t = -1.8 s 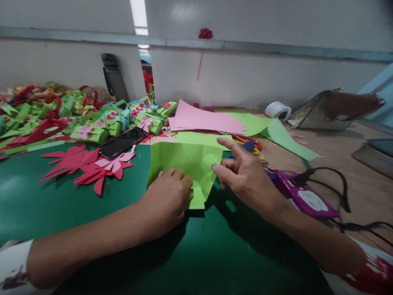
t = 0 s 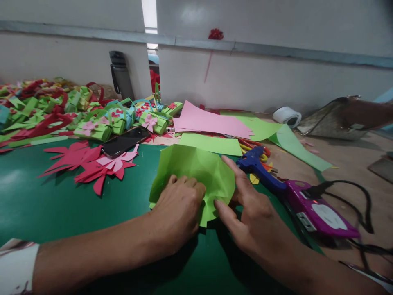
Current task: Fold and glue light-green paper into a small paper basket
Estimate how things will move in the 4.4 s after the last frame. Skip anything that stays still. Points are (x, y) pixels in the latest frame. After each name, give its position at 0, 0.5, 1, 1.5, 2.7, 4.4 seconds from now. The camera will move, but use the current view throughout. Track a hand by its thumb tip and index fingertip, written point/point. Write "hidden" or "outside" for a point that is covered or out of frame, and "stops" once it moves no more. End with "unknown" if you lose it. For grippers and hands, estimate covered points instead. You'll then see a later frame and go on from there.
light-green folded paper basket: (193, 179) (192, 179) (194, 179) (191, 178) (181, 174) (169, 180)
blue hot glue gun: (258, 168) (258, 168) (258, 168) (258, 168) (254, 165) (224, 193)
left hand: (191, 205)/(198, 208) (197, 201)/(197, 208) (193, 204)/(193, 205) (205, 224)/(206, 207) (183, 209)/(189, 194) (186, 227)/(192, 225)
right hand: (221, 199)/(222, 157) (218, 204)/(220, 161) (221, 202)/(222, 160) (222, 204)/(222, 160) (260, 180)/(258, 158) (241, 229)/(218, 175)

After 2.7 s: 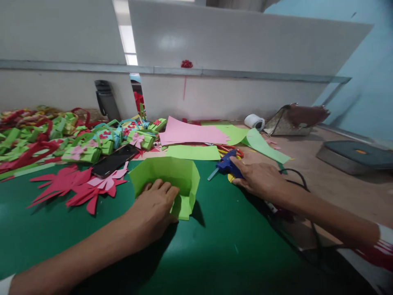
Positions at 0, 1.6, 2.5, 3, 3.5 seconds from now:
light-green folded paper basket: (169, 182) (158, 188) (164, 185) (166, 192) (167, 188)
blue hot glue gun: (231, 166) (200, 190) (199, 175) (205, 170) hidden
left hand: (174, 213)/(178, 199) (175, 225)/(181, 224) (162, 212)/(168, 202) (170, 222)/(177, 213) (167, 231)/(177, 224)
right hand: (236, 178)/(232, 160) (211, 213)/(194, 177) (198, 197)/(194, 162) (196, 190)/(186, 156) unknown

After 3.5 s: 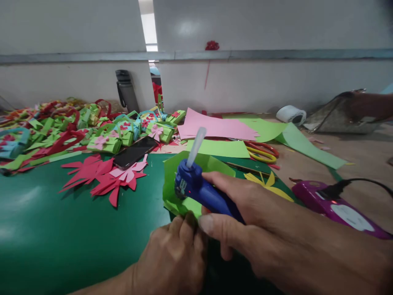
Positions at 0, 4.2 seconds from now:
left hand: (194, 242)/(205, 234) (208, 248)/(205, 224)

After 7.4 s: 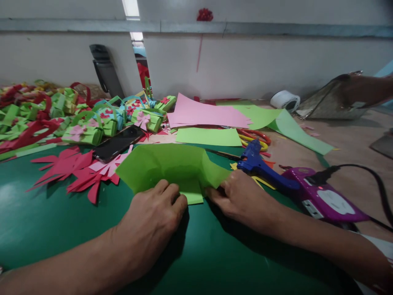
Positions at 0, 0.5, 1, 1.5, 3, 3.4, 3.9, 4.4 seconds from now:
light-green folded paper basket: (175, 171) (176, 173) (180, 176) (176, 180) (174, 175) (172, 177) (172, 178) (171, 175)
left hand: (172, 207)/(180, 206) (199, 236)/(196, 205) (200, 289)/(185, 229) (199, 270)/(173, 210) (213, 271)/(181, 203) (214, 277)/(183, 204) (212, 269)/(183, 201) (210, 270)/(183, 202)
right hand: (209, 189)/(219, 203) (208, 207)/(215, 218) (197, 221)/(191, 209) (188, 231)/(188, 212) (175, 230)/(176, 199) (179, 230)/(176, 200) (181, 229)/(176, 198) (178, 232)/(178, 199)

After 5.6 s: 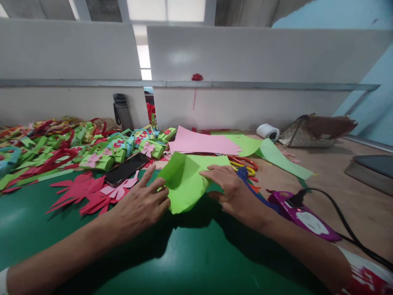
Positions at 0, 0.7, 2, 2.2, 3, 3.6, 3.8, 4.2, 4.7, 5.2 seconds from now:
light-green folded paper basket: (184, 182) (189, 187) (187, 188) (186, 187) (185, 186) (191, 189) (191, 189) (191, 189) (191, 188) (187, 190)
left hand: (165, 200)/(165, 206) (163, 197)/(173, 192) (180, 212)/(190, 201) (188, 229)/(188, 222) (178, 213)/(190, 198) (179, 204)/(191, 203) (180, 210)/(191, 203) (180, 205)/(190, 202) (184, 204)/(190, 202) (203, 256)/(197, 237)
right hand: (213, 191)/(201, 179) (206, 211)/(204, 213) (199, 206)/(198, 207) (200, 206)/(206, 211) (200, 213)/(208, 216) (203, 217)/(204, 217) (203, 217)/(203, 217) (202, 214)/(202, 214) (206, 215)/(200, 207) (201, 215)/(197, 200)

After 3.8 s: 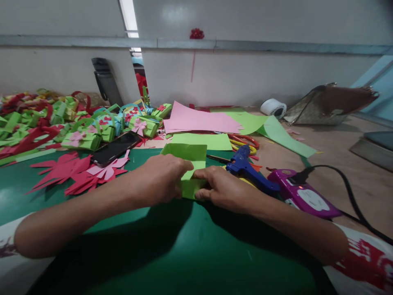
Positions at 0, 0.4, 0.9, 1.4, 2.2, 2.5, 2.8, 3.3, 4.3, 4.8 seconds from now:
left hand: (174, 189)/(186, 182) (174, 184)/(186, 181) (178, 183)/(185, 181) (198, 233)/(192, 215) (200, 225)/(192, 210) (197, 221)/(190, 209) (195, 221)/(191, 210) (197, 222)/(193, 210) (197, 225)/(196, 206) (196, 226)/(198, 206)
right hand: (199, 196)/(199, 195) (198, 192)/(197, 193) (202, 194)/(196, 185) (197, 193)/(193, 179) (208, 205)/(205, 205) (206, 194)/(205, 202) (200, 191)/(203, 199) (200, 189)/(204, 198) (200, 190)/(203, 192) (204, 188)/(204, 193)

